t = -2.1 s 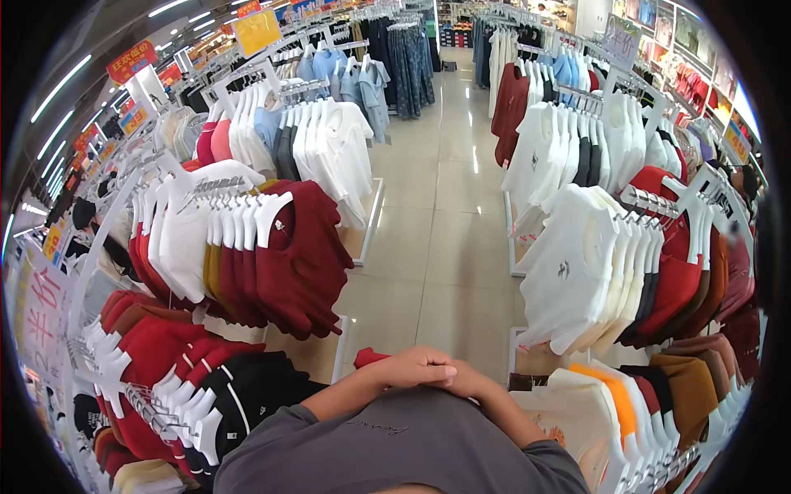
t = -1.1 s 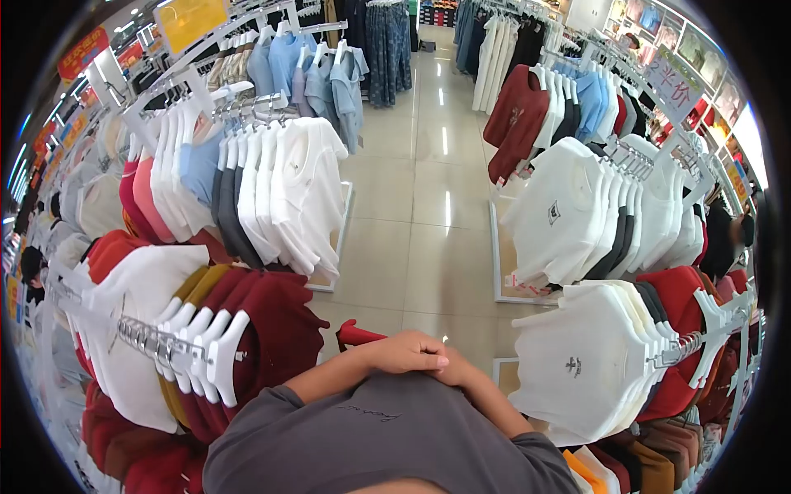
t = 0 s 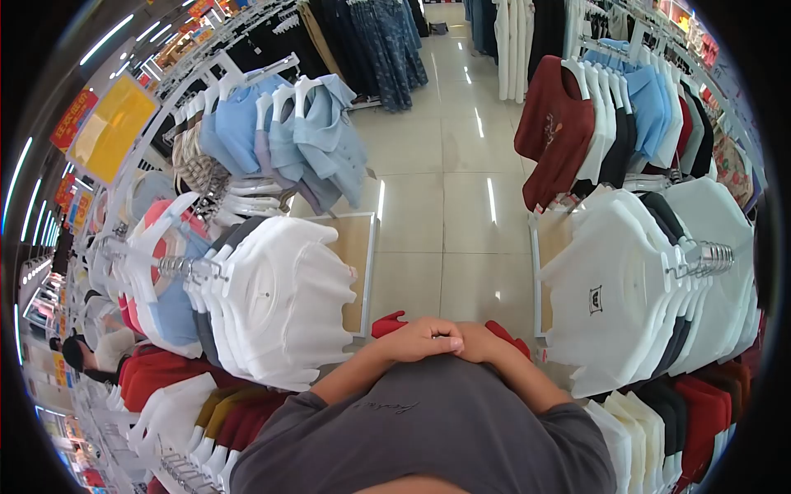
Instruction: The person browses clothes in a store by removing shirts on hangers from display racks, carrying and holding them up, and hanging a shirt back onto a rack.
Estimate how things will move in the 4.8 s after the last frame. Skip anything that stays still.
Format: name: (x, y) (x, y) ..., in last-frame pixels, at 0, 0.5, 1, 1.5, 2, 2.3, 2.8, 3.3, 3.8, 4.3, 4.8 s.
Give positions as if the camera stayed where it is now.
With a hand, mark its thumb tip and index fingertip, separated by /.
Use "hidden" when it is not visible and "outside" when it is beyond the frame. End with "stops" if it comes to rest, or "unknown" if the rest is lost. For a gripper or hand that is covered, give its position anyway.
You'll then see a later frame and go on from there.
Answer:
bright red T-shirt on white hanger: (388, 325) (414, 239) (404, 166) (424, 132) (471, 108) (497, 105) (511, 90) (513, 88) (522, 87) (530, 97) (533, 102)
left hand: (458, 343)/(458, 353) (473, 236)/(472, 248) (450, 148)/(450, 158) (471, 104)/(471, 113) (516, 92)/(514, 98) (534, 93)/(530, 98) (529, 73)/(525, 79) (519, 69)/(515, 74) (534, 68)/(528, 75) (572, 68)/(578, 82) (576, 72)/(582, 84)
right hand: (442, 348)/(440, 341) (460, 256)/(460, 254) (442, 176)/(445, 180) (459, 134)/(461, 139) (502, 118)/(501, 122) (520, 120)/(521, 124) (519, 99)/(520, 105) (512, 93)/(514, 100) (519, 90)/(521, 101) (525, 94)/(530, 107) (528, 100)/(534, 111)

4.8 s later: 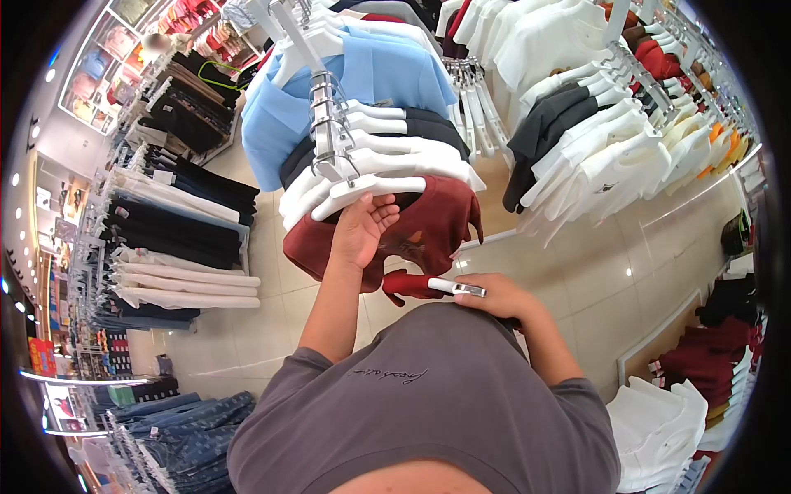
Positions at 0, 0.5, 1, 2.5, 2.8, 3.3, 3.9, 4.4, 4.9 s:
bright red T-shirt on white hanger: (414, 285) (470, 281) (447, 266) (398, 234) stops
maroon printed T-shirt on white hanger: (405, 232) (386, 243) (327, 298) (286, 333) (285, 334) (289, 341) (294, 339) (292, 328) (314, 322)
left hand: (364, 196)/(381, 190) (337, 227)/(348, 205) (256, 325)/(261, 303) (210, 351)/(218, 334) (214, 349)/(220, 335) (217, 348)/(225, 334) (227, 354)/(236, 335) (266, 362)/(267, 338) (301, 372)/(307, 338)
right hand: (459, 298)/(455, 285) (482, 276)/(477, 264) (439, 250)/(434, 234) (337, 200)/(348, 185) (362, 162)/(356, 139) (303, 158)/(296, 143) (308, 154)/(299, 143) stops

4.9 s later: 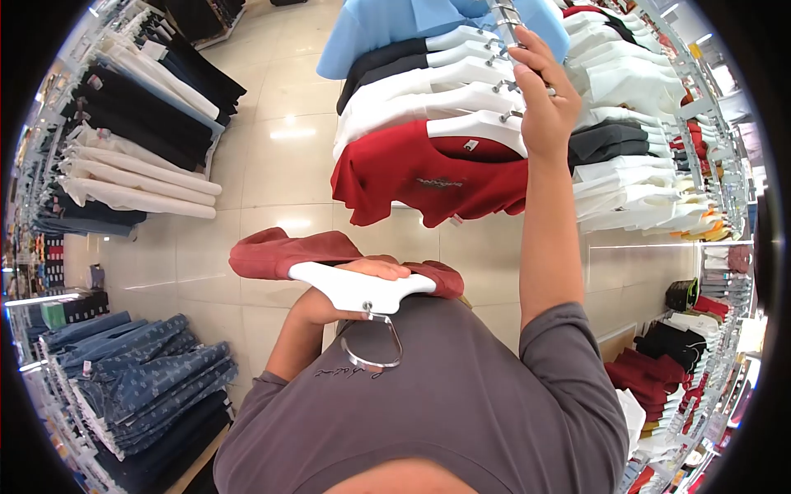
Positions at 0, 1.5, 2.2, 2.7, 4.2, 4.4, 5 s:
maroon printed T-shirt on white hanger: (328, 251) (559, 344) (603, 323) (631, 273) (674, 315) (672, 322) (678, 309)
left hand: (375, 324)/(395, 278) (558, 412)/(573, 403) (588, 390)/(589, 388) (628, 342)/(631, 348) (663, 352)/(660, 359) (663, 355)/(660, 363) (680, 334)/(674, 344)
right hand: (520, 68)/(511, 50) (551, 353)/(526, 347) (595, 338)/(577, 328) (624, 291)/(610, 284) (663, 339)/(657, 331) (657, 346)/(652, 340) (665, 333)/(658, 330)

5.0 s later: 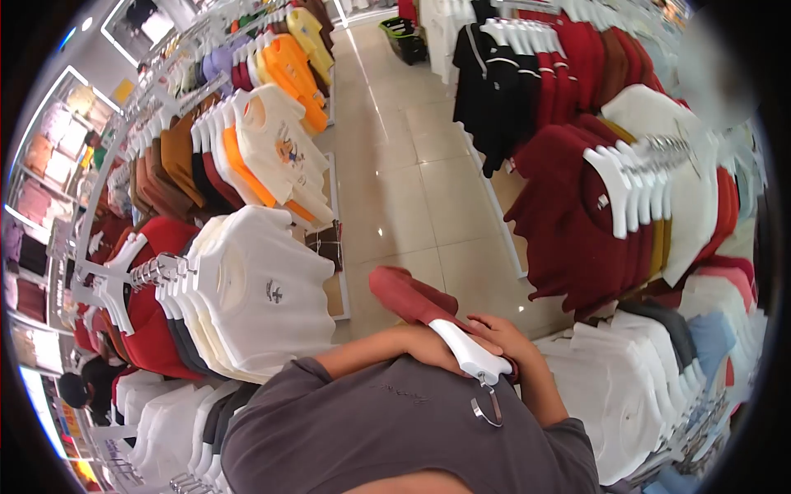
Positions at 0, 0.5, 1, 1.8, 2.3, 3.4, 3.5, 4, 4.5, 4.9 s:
maroon printed T-shirt on white hanger: (418, 300) (337, 236) (345, 194) (386, 88) (351, 68) (322, 31) (325, 26) (335, 20) (320, 20) (317, 20)
left hand: (469, 377)/(497, 352) (391, 275)/(417, 253) (400, 196)/(417, 177) (395, 69)/(397, 73) (373, 52)/(377, 55) (354, 18)/(355, 19) (358, 13)/(360, 16) (365, 7)/(369, 13) (346, 8)/(351, 11) (342, 12)/(345, 14)
right hand: (473, 323)/(468, 318) (401, 244)/(405, 246) (409, 185)/(409, 191) (449, 79)/(443, 88) (404, 52)/(404, 64) (355, 23)/(351, 24) (357, 18)/(355, 20) (365, 14)/(363, 16) (347, 14)/(346, 16) (342, 15)/(341, 16)

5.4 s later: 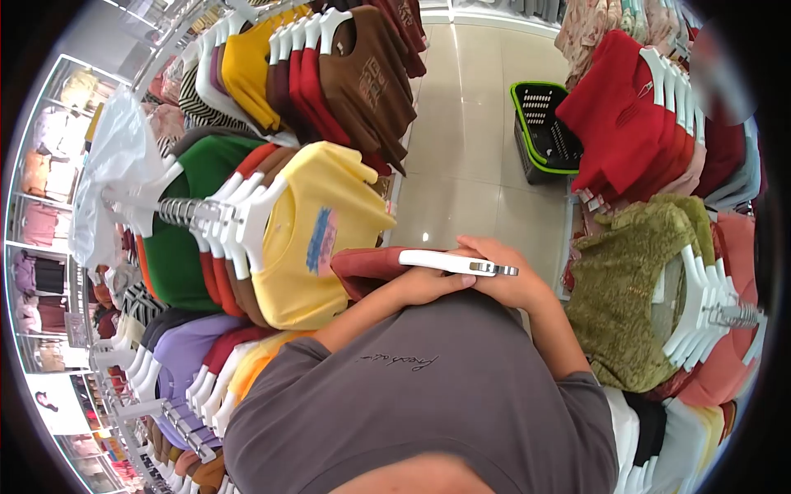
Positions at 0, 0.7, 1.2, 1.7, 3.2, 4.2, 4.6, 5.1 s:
maroon printed T-shirt on white hanger: (377, 266) (411, 165) (396, 133) (400, 97) (410, 38) (404, 12) stops
left hand: (474, 279)/(483, 256) (477, 151)/(482, 150) (450, 86)/(456, 93) (466, 29)/(467, 35) outside outside outside outside
right hand: (468, 276)/(464, 239) (474, 138)/(470, 121) (445, 80)/(439, 71) (465, 21)/(454, 17) outside outside stops

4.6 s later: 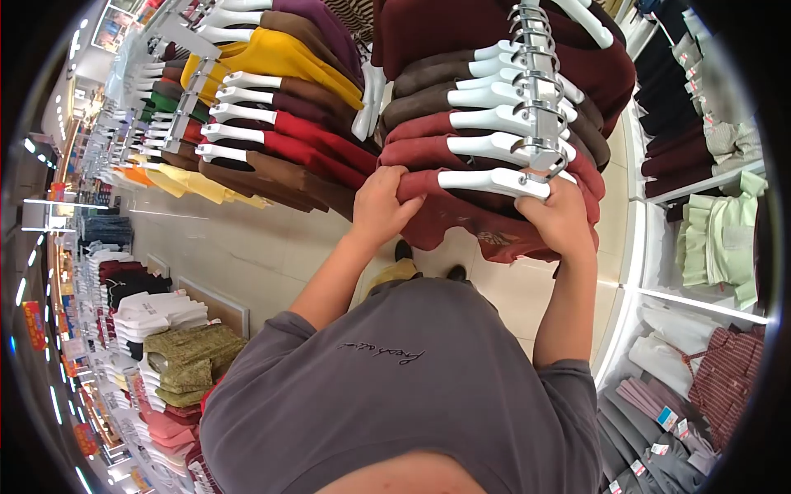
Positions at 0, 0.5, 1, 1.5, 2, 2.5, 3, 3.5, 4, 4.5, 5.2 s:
maroon printed T-shirt on white hanger: (480, 220) (484, 220) (492, 227) (502, 229) (481, 227) (481, 227) (481, 227) (481, 227) hidden hidden hidden
brown letter-print T-shirt on white hanger: (303, 188) (303, 188) (303, 188) (303, 188) (303, 188) (303, 188) (303, 188) (280, 178) (260, 188) (235, 200) (231, 212)
pale yellow printed T-shirt on white hanger: (192, 183) (192, 183) (192, 183) (192, 183) (192, 183) (192, 183) (192, 183) (192, 183) (192, 183) (179, 178) (156, 212)
left hand: (420, 197)/(408, 173) (427, 199)/(412, 177) (423, 201)/(407, 178) (415, 210)/(399, 191) (355, 229)/(363, 225) (296, 332)/(298, 331) (310, 332)/(315, 335) (286, 295)/(292, 299) (187, 210)/(194, 206) (148, 165)/(155, 163) (136, 216)/(140, 216)
right hand: (525, 201)/(521, 182) (529, 203)/(527, 179) (526, 202)/(527, 172) (535, 197)/(546, 167) (545, 216)/(581, 198) (254, 163)/(252, 141) (228, 161)/(238, 143) (213, 159)/(219, 146) (190, 171)/(198, 159) (183, 178)/(187, 162) (161, 205)/(167, 193)

